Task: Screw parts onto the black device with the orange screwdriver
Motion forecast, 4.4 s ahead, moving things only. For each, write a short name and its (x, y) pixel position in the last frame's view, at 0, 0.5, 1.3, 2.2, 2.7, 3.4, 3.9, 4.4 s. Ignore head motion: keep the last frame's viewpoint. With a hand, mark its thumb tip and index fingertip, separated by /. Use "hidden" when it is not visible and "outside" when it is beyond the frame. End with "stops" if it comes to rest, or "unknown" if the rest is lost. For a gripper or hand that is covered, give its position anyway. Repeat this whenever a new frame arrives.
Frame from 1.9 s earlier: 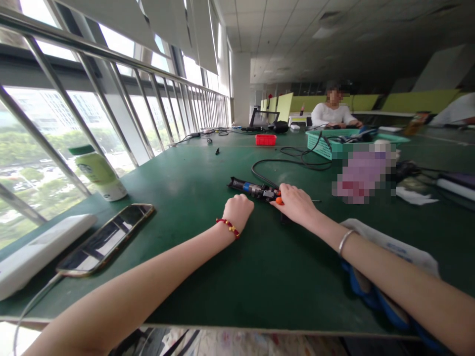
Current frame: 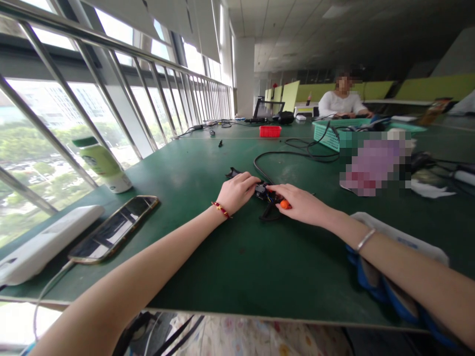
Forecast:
black corded device with open casing: (257, 188) (257, 187) (258, 188) (249, 185) stops
orange and black screwdriver: (285, 204) (286, 204) (286, 205) (300, 183) (295, 185) (294, 186) (292, 185) (291, 195)
left hand: (255, 186)/(260, 184) (252, 186)/(256, 183) (262, 190)/(265, 191) (257, 194)/(251, 179) stops
right hand: (278, 205)/(267, 189) (278, 206)/(267, 190) (278, 206)/(266, 190) (297, 178)/(295, 184) (293, 180)/(291, 186) (292, 181)/(290, 187) (291, 191)/(294, 175) (286, 195)/(287, 182)

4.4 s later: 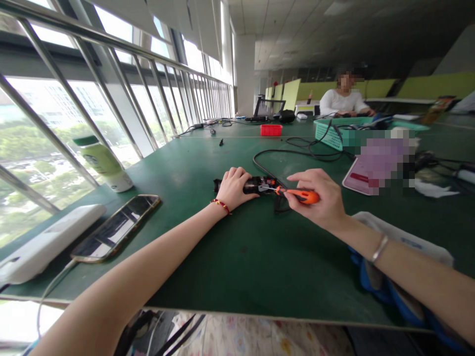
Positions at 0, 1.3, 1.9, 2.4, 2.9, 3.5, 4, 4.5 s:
black corded device with open casing: (249, 185) (250, 183) (249, 179) (249, 179) (251, 180) (249, 181) (249, 171) (248, 164)
orange and black screwdriver: (294, 194) (289, 181) (290, 168) (292, 167) (290, 173) (286, 163) (278, 146) (272, 134)
left hand: (258, 196)/(252, 182) (245, 188)/(251, 177) (245, 183)/(251, 172) (246, 184)/(252, 173) (246, 185)/(253, 174) (246, 185)/(253, 174) (244, 174)/(251, 166) (242, 167)/(249, 158)
right hand: (288, 194)/(290, 181) (291, 191)/(289, 171) (295, 181)/(293, 157) (295, 176)/(296, 155) (290, 182)/(290, 161) (288, 166)/(282, 152) (270, 144)/(272, 147) (272, 120)/(271, 136)

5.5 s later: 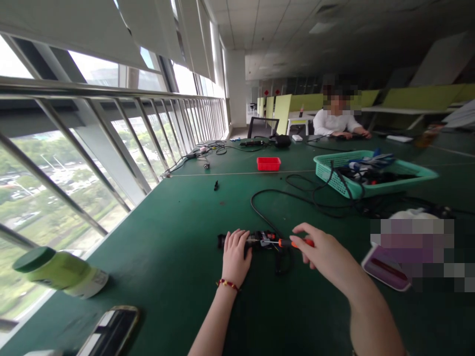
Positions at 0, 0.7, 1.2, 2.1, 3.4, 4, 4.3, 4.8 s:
orange and black screwdriver: (291, 243) (289, 238) (286, 241) (285, 238) (272, 239) (300, 263) (305, 273) (299, 285)
right hand: (294, 237)/(292, 238) (288, 237)/(290, 233) (285, 233)/(286, 236) (284, 230)/(286, 237) (267, 241)/(268, 225) (304, 268)/(308, 255) (306, 274)/(308, 264) (301, 288)/(305, 284)

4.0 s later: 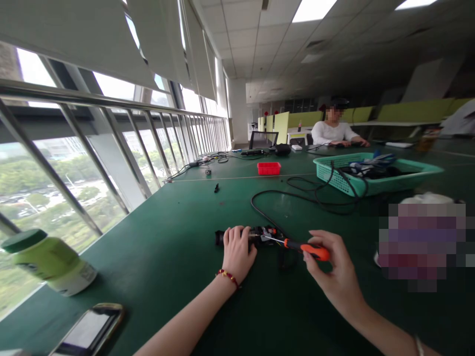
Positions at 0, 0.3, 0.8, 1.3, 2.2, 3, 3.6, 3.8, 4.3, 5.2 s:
orange and black screwdriver: (301, 247) (307, 256) (300, 265) (303, 273) (301, 272) (315, 267) (313, 265) (316, 266) (314, 266) (306, 257)
right hand: (306, 252)/(309, 238) (309, 257)/(309, 244) (302, 271)/(305, 260) (300, 274)/(301, 266) (299, 276)/(296, 264) (317, 262)/(313, 271) (314, 258)/(312, 268) (316, 259)/(315, 270) (315, 259)/(314, 269) (309, 265)/(313, 246)

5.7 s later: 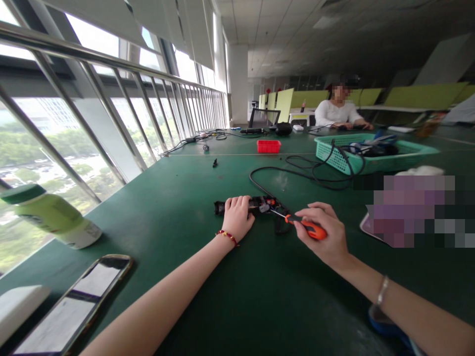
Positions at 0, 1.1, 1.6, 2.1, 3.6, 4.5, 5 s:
black corded device with open casing: (250, 205) (250, 205) (250, 206) (250, 206) hidden (245, 209) (202, 222)
orange and black screwdriver: (301, 224) (300, 227) (299, 219) (297, 220) (299, 224) (295, 223) (277, 243)
right hand: (297, 223)/(297, 219) (296, 225)/(296, 219) (297, 223)/(301, 211) (297, 224)/(300, 212) (298, 223)/(296, 216) (294, 229)/(289, 219) (282, 256)/(275, 254)

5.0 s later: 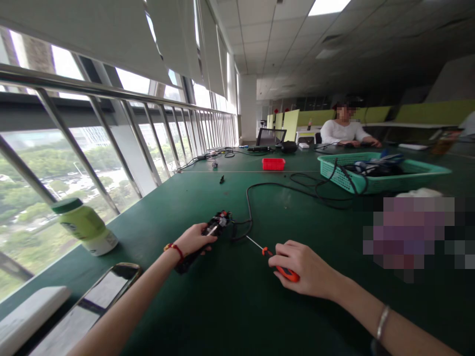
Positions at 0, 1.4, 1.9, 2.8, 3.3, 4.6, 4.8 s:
black corded device with open casing: (206, 235) (205, 217) (259, 218) stops
orange and black screwdriver: (275, 261) (289, 228) (293, 228) (292, 228) (292, 226) (288, 230) (289, 231)
left hand: (219, 238)/(215, 233) (208, 223)/(210, 211) (247, 209)/(248, 208) (206, 239)/(215, 238) (254, 248)/(260, 247) (263, 220)/(268, 219) (263, 224)/(269, 222)
right hand: (279, 274)/(273, 272) (291, 241)/(282, 232) (290, 239)/(286, 227) (292, 240)/(285, 227) (291, 237)/(286, 226) (289, 244)/(281, 229) (290, 244)/(281, 230)

